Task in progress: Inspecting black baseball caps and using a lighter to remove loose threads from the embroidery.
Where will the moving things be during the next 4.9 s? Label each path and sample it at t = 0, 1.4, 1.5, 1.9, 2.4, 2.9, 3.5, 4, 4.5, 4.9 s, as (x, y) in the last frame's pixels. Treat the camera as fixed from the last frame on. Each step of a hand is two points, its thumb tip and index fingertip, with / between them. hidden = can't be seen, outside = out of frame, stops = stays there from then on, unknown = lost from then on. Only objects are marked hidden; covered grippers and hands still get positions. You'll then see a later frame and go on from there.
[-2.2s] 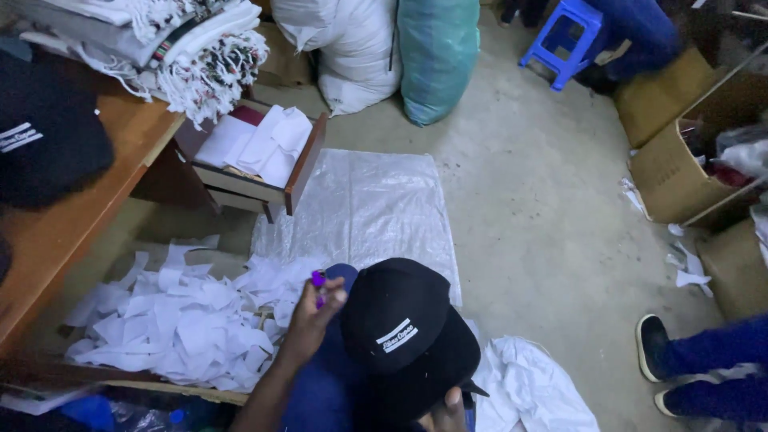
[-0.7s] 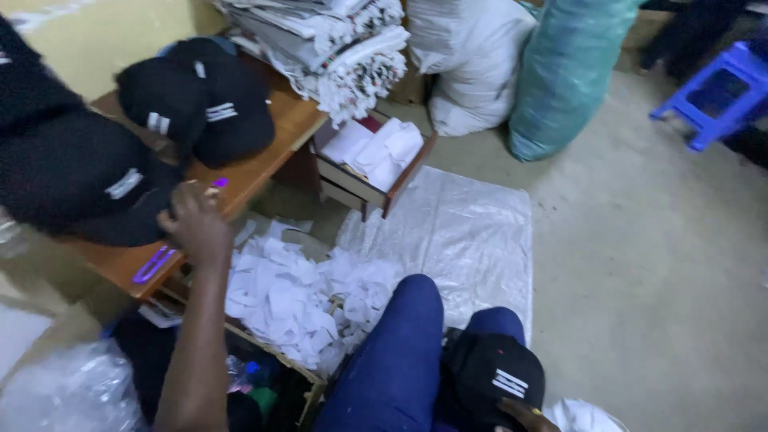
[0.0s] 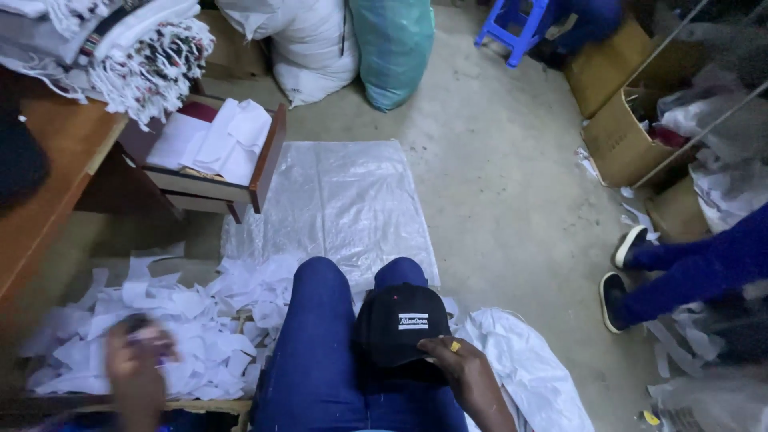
purple thread snips: (154, 348) hidden hidden hidden hidden (369, 331) (377, 326) (376, 325) (377, 325) (370, 325)
black cap with white logo: (406, 324) (400, 291) (400, 305) (369, 283) (385, 298) (403, 306) (401, 310) stops
left hand: (155, 332)/(154, 322) (376, 329)/(370, 326) (367, 326)/(363, 320) (338, 307)/(332, 303) (386, 362)/(394, 335) (378, 337)/(374, 304) (377, 340)/(375, 321) (378, 340)/(375, 319) (375, 340)/(377, 320) (369, 335)/(371, 317)
right hand: (433, 362)/(420, 345) (403, 314)/(397, 319) (400, 317)/(396, 324) (437, 317)/(461, 304) (435, 338)/(407, 318) (458, 352)/(433, 314) (454, 354)/(429, 316) (445, 361)/(426, 325) (451, 356)/(427, 316) (449, 355)/(432, 316)

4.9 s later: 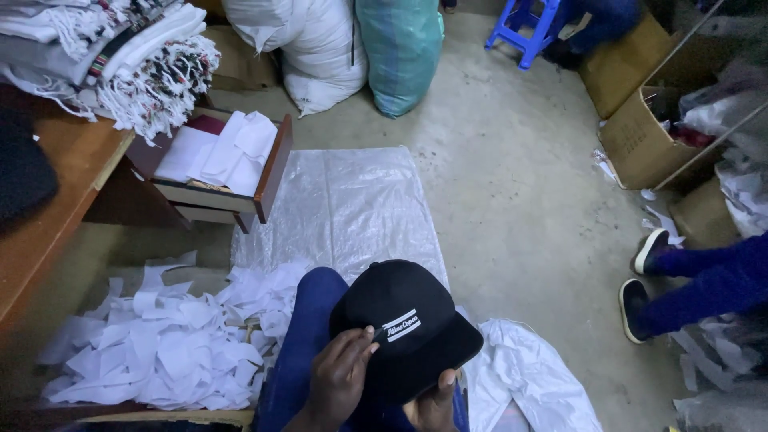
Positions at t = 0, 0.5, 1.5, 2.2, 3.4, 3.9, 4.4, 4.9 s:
purple thread snips: (370, 341) (359, 347) (384, 343) (367, 356) (382, 336) (380, 339) (381, 337) (348, 362)
left hand: (370, 350)/(372, 332) (371, 346)/(366, 327) (384, 355)/(382, 331) (386, 353)/(384, 332) (382, 348)/(381, 333) (382, 350)/(378, 331) (382, 349)/(381, 332) (369, 373)/(381, 367)
right hand: (451, 373)/(435, 330) (457, 370)/(435, 330) (403, 394)/(411, 329) (393, 392)/(413, 325) (396, 399)/(412, 339) (395, 403)/(416, 338) (388, 408)/(417, 340) (420, 376)/(415, 334)

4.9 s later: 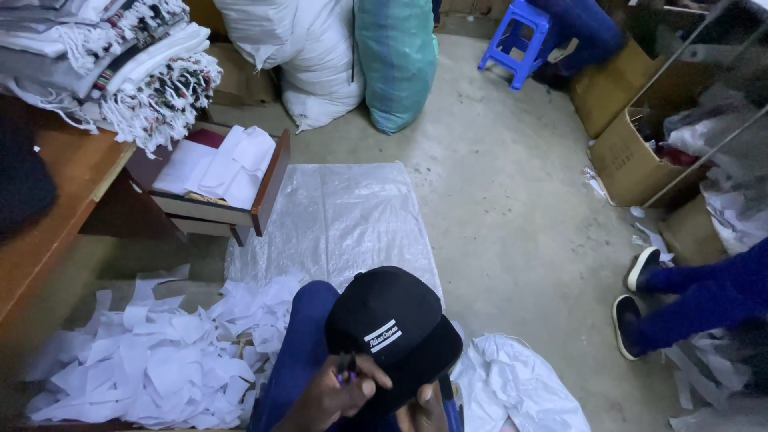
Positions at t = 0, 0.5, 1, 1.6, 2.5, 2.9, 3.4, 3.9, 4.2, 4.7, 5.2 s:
purple thread snips: (348, 370) (354, 373) (252, 362) (144, 351) hidden hidden hidden hidden hidden (374, 355) (374, 367)
black cap with white logo: (390, 332) (402, 320) (384, 324) (180, 350) hidden hidden hidden hidden hidden hidden hidden
black cap with white logo: hidden hidden (438, 374) (399, 333) (401, 331) (407, 334) (371, 336) (375, 320) (403, 326) (398, 337) (396, 333)
left hand: (369, 381)/(381, 375) (369, 362)/(386, 342) (376, 399)/(388, 357) (153, 365)/(152, 354) (391, 357)/(388, 351) (394, 375)/(394, 368) (319, 334)/(321, 334) (379, 364)/(377, 355) (390, 402)/(394, 377) (376, 363)/(382, 332) (382, 372)/(385, 342)
right hand: (419, 386)/(415, 344) (423, 379)/(417, 344) (415, 374)/(392, 354) (405, 373)/(405, 356) (441, 361)/(447, 358) (415, 363)/(404, 352) (427, 350)/(442, 338) (401, 373)/(391, 333) (422, 382)/(405, 341) (420, 384)/(422, 366) (404, 403)/(408, 376)

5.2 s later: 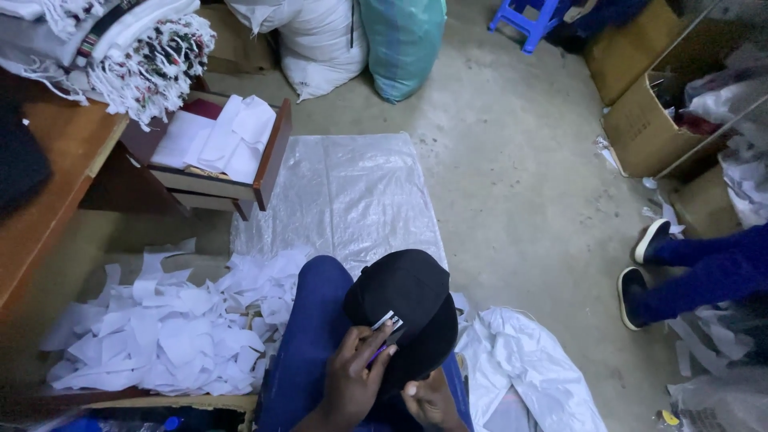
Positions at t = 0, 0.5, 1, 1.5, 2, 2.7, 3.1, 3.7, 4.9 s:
purple thread snips: (380, 349) (377, 351) (378, 347) (380, 340) (380, 336) (373, 341) (370, 346) (354, 340) (374, 342)
left hand: (389, 353)/(391, 324) (389, 353)/(388, 324) (387, 350)/(386, 323) (380, 347)/(380, 323) (379, 345)/(383, 323) (376, 347)/(378, 326) (378, 349)/(378, 325) (370, 347)/(374, 325) (372, 359)/(375, 335)
right hand: (410, 382)/(414, 356) (398, 389)/(414, 327) (398, 389)/(416, 323) (398, 396)/(417, 327) (403, 388)/(419, 333) (431, 367)/(419, 373) (432, 368)/(422, 344) (432, 364)/(423, 344) (461, 342)/(427, 323)

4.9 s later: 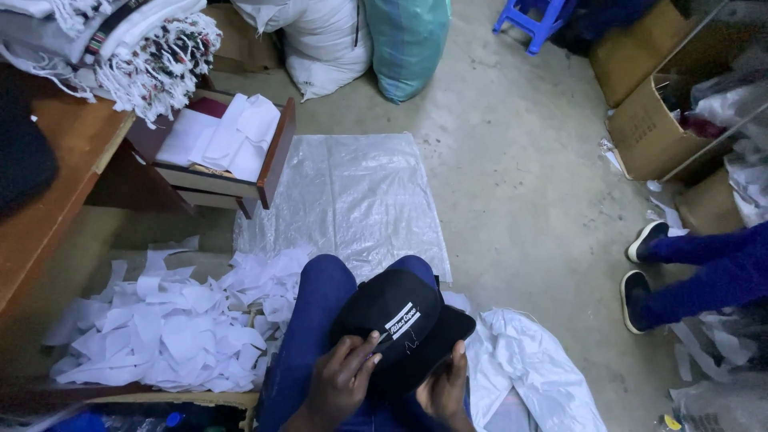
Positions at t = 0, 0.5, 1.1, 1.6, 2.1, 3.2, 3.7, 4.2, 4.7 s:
purple thread snips: (376, 343) (377, 353) (378, 350) (378, 348) (366, 350) (379, 349) (387, 352) (387, 355) (370, 351)
left hand: (374, 361)/(377, 337) (379, 365)/(380, 340) (380, 363)/(380, 336) (377, 358)/(383, 339) (374, 357)/(377, 335) (376, 360)/(380, 339) (384, 364)/(392, 343) stops
right hand: (463, 345)/(429, 325) (464, 350)/(437, 317) (457, 350)/(429, 319) (461, 348)/(430, 318) (463, 350)/(431, 319) (460, 358)/(437, 333) (447, 361)/(435, 335) (448, 353)/(426, 339) (447, 355)/(429, 341)

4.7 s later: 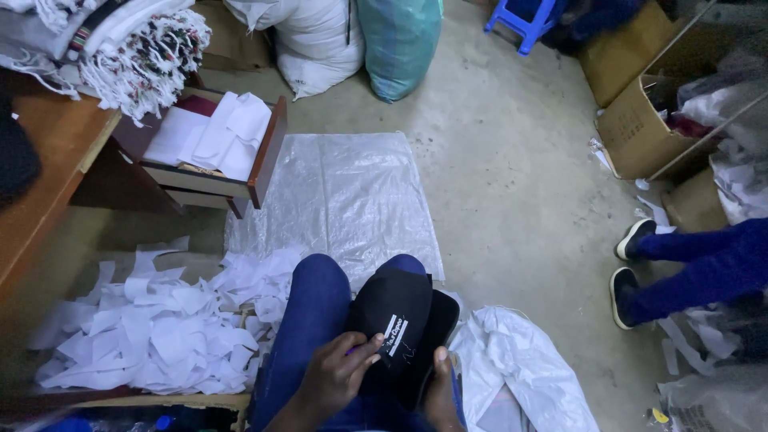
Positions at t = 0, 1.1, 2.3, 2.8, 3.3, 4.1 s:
purple thread snips: (364, 348) (361, 352) (376, 349) (375, 348) (379, 352) (376, 340)
black cap with white logo: (400, 334) (402, 334) (398, 335) (397, 337) (393, 332) (392, 315)
right hand: (441, 350)/(423, 337) (436, 359)/(422, 328) (426, 358)/(416, 325) (427, 356)/(421, 325) (425, 346)/(410, 317) (422, 355)/(417, 354)

